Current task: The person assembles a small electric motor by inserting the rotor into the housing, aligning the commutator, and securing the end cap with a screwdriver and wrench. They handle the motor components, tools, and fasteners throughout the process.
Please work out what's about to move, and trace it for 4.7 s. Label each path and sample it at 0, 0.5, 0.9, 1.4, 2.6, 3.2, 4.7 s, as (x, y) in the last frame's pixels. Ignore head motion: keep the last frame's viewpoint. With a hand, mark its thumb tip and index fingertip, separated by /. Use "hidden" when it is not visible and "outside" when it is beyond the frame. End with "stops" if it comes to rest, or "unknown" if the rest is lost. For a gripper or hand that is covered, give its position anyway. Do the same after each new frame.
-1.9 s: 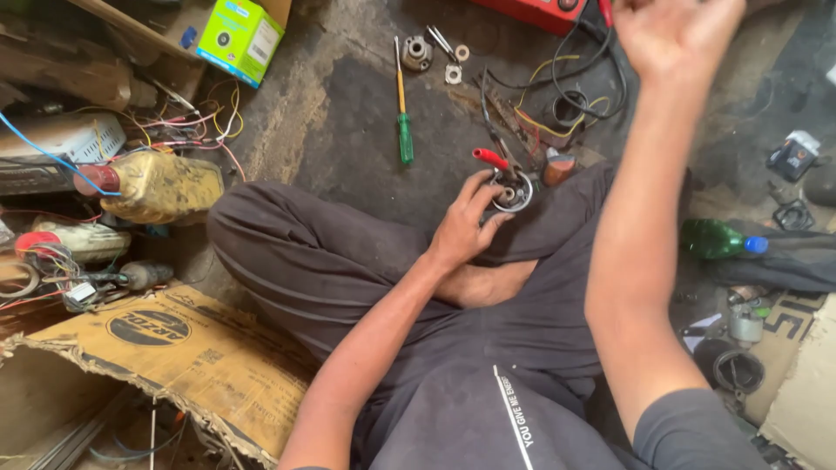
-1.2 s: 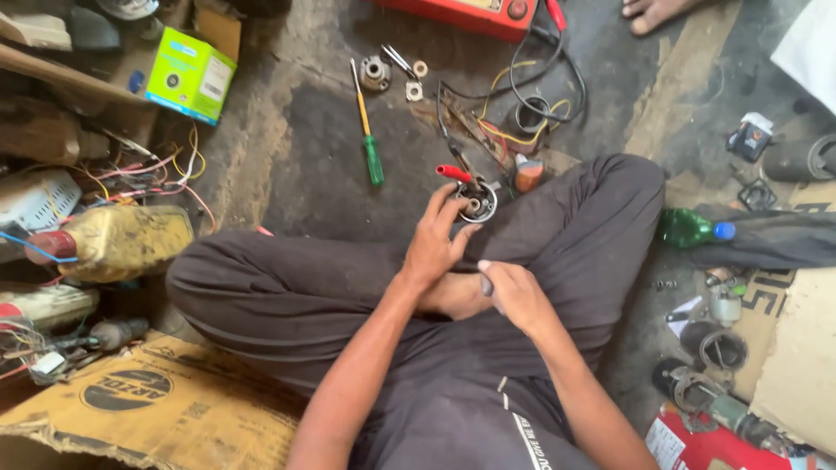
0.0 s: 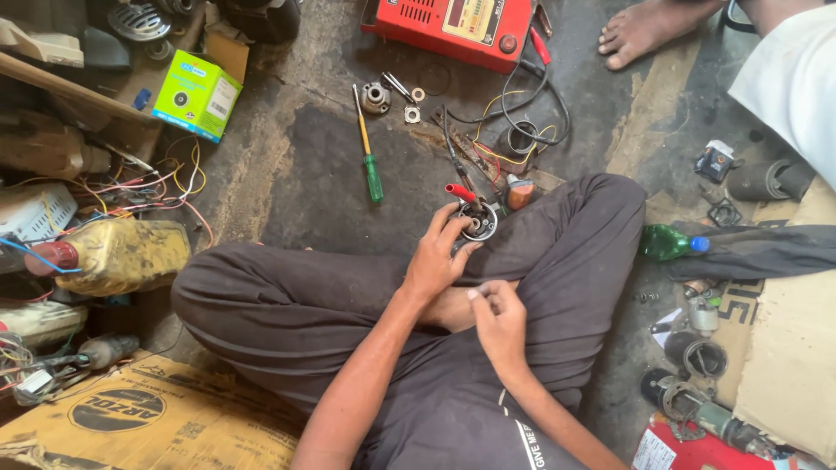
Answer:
round metal motor end cap: (477, 221) (494, 194) (499, 219) (499, 217) (489, 216) stops
left hand: (478, 242)/(470, 216) (492, 218)/(485, 192) (496, 243)/(490, 220) (495, 241)/(489, 216) (490, 239)/(483, 216) stops
right hand: (478, 290)/(481, 292) (522, 254)/(520, 254) (504, 252)/(505, 220) (498, 238)/(502, 215) (490, 238)/(493, 219) stops

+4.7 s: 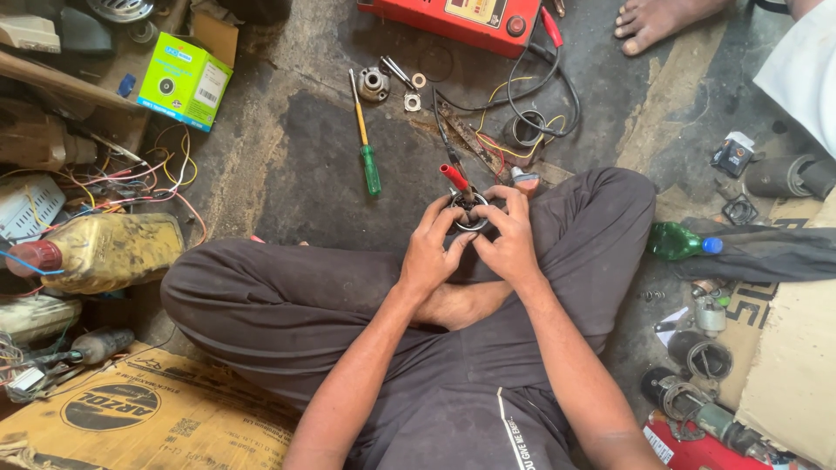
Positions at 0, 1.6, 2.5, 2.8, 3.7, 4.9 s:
round metal motor end cap: (469, 210) (447, 197) (439, 195) (437, 195) stops
red-handled alligator clamp: (457, 179) (412, 170) (400, 182) (398, 183) stops
left hand: (472, 235)/(462, 210) (450, 219)/(440, 204) (446, 216)/(435, 206) (443, 216)/(433, 206) stops

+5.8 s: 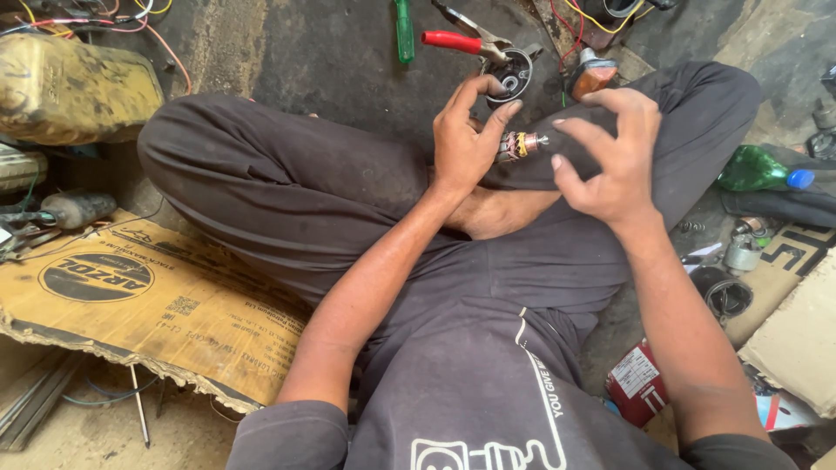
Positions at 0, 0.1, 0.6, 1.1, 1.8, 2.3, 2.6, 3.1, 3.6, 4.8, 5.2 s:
dark grey rag: (788, 206) (788, 206) (788, 206) (788, 206) (788, 206) (788, 206) (788, 206) (788, 206) (788, 206) (794, 231) (783, 200)
right hand: (558, 161)/(562, 130) (556, 164)/(560, 133) (559, 174)/(551, 145) (573, 171)/(571, 138) (558, 176)/(558, 142) (580, 180)/(545, 133) (580, 185)/(549, 131) (555, 183)/(558, 144) (640, 186)/(656, 158) (803, 272)/(816, 262) (750, 248)/(772, 248)

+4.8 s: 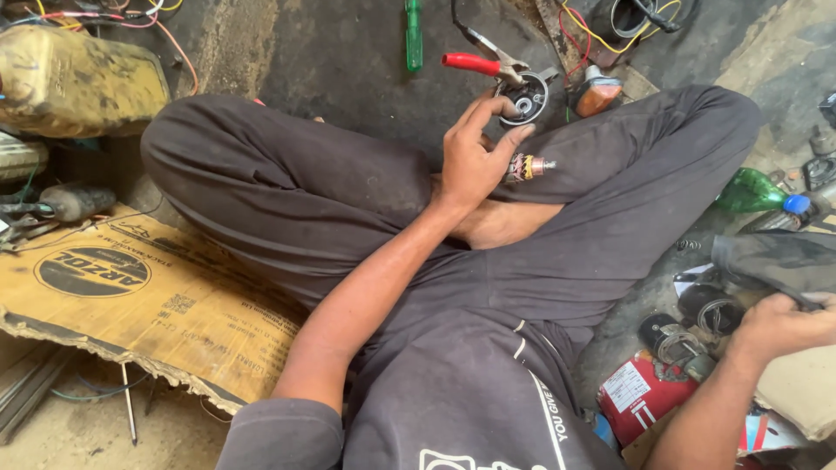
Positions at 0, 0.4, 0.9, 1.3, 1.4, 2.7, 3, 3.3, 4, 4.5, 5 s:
round metal motor end cap: (522, 99) (518, 99) (517, 96) (516, 95) (518, 95) (537, 129) (542, 131) (537, 146) (526, 153) stops
motor rotor with steel shaft: (522, 168) (522, 168) (519, 164) (566, 168) (583, 166) (559, 154) (560, 157) (560, 161) (561, 160) (552, 161) (548, 167)
red-handled alligator clamp: (487, 65) (487, 65) (487, 65) (479, 57) (484, 55) (561, 130) (569, 140) (574, 139) (562, 138) (555, 143) (558, 147)
dark grey rag: (781, 261) (772, 240) stops
left hand: (528, 129)/(510, 107) (524, 130)/(506, 108) (522, 129)/(505, 105) (522, 129)/(505, 101) (519, 128)/(503, 98) (521, 158)/(533, 140) (522, 161)/(534, 145) (528, 170)/(537, 152) (540, 183)/(540, 116) (539, 184)/(540, 126) (538, 189)/(535, 122)
right hand: (790, 300)/(802, 290) (739, 276)/(759, 277) (505, 181)/(507, 154) (561, 181)/(564, 159) (577, 178)/(586, 156) (556, 179)/(584, 157) (557, 180)/(583, 163) (557, 180)/(579, 157) (568, 177)/(580, 156) (557, 178)/(570, 154) (553, 190)/(581, 157)

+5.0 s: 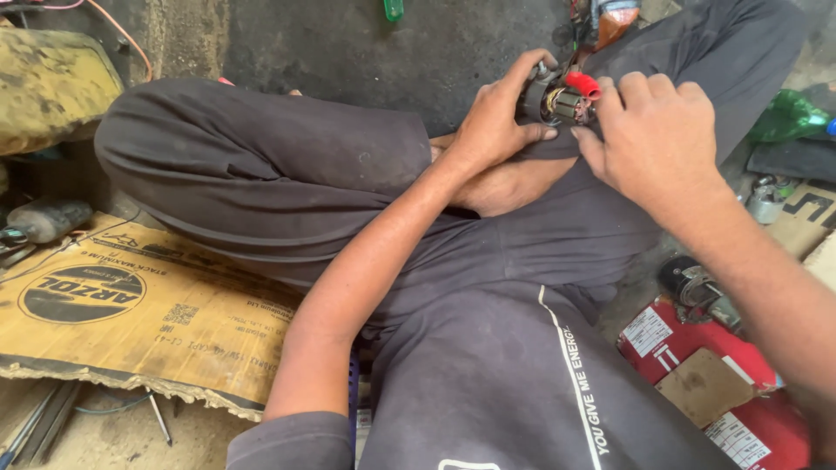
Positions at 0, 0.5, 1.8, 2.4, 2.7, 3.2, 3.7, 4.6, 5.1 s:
round metal motor end cap: (537, 97) (531, 95) (539, 105) (543, 107) (530, 102) (530, 113) (563, 172) (542, 169) (535, 158)
motor rotor with steel shaft: (571, 107) (562, 105) (552, 111) (562, 126) (567, 114) (566, 120) (595, 197) (579, 164) (585, 165)
red-handled alligator clamp: (580, 82) (585, 85) (567, 75) (596, 31) outside (588, 23) (532, 37) stops
left hand: (556, 135)/(549, 56) (548, 135)/(544, 56) (571, 153)/(539, 68) (570, 157)/(549, 73) (565, 142)/(541, 75) (545, 124)/(559, 80) (569, 225)/(604, 126) (538, 152)/(574, 132) (553, 159)/(569, 127)
right hand: (578, 134)/(609, 91) (567, 133)/(617, 125) (564, 130)/(596, 35) (580, 60)/(589, 23) outside (612, 43)/outside (606, 229)/(642, 191) (577, 206)/(664, 122) (557, 177)/(578, 150)

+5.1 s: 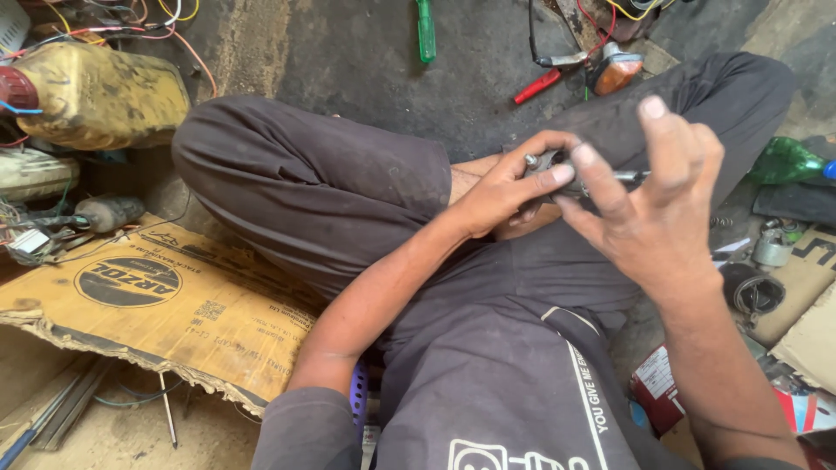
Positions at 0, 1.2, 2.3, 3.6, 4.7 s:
round metal motor end cap: (549, 172) (450, 135) (515, 183) (511, 191) (510, 216)
motor rotor with steel shaft: (594, 180) (458, 117) (540, 177) (544, 221) (529, 257)
green-handled screwdriver: (425, 22) (419, 6) (680, 360) (717, 271) (641, 252)
left hand: (565, 172)/(580, 147) (410, 117)/(472, 93) (511, 161)/(545, 158) (523, 233)/(550, 196) (506, 282)/(574, 221)
right hand: (569, 188)/(586, 152) (416, 5)/outside (641, 295)/(621, 265) (753, 262)/(712, 254) (720, 257)/(673, 250)

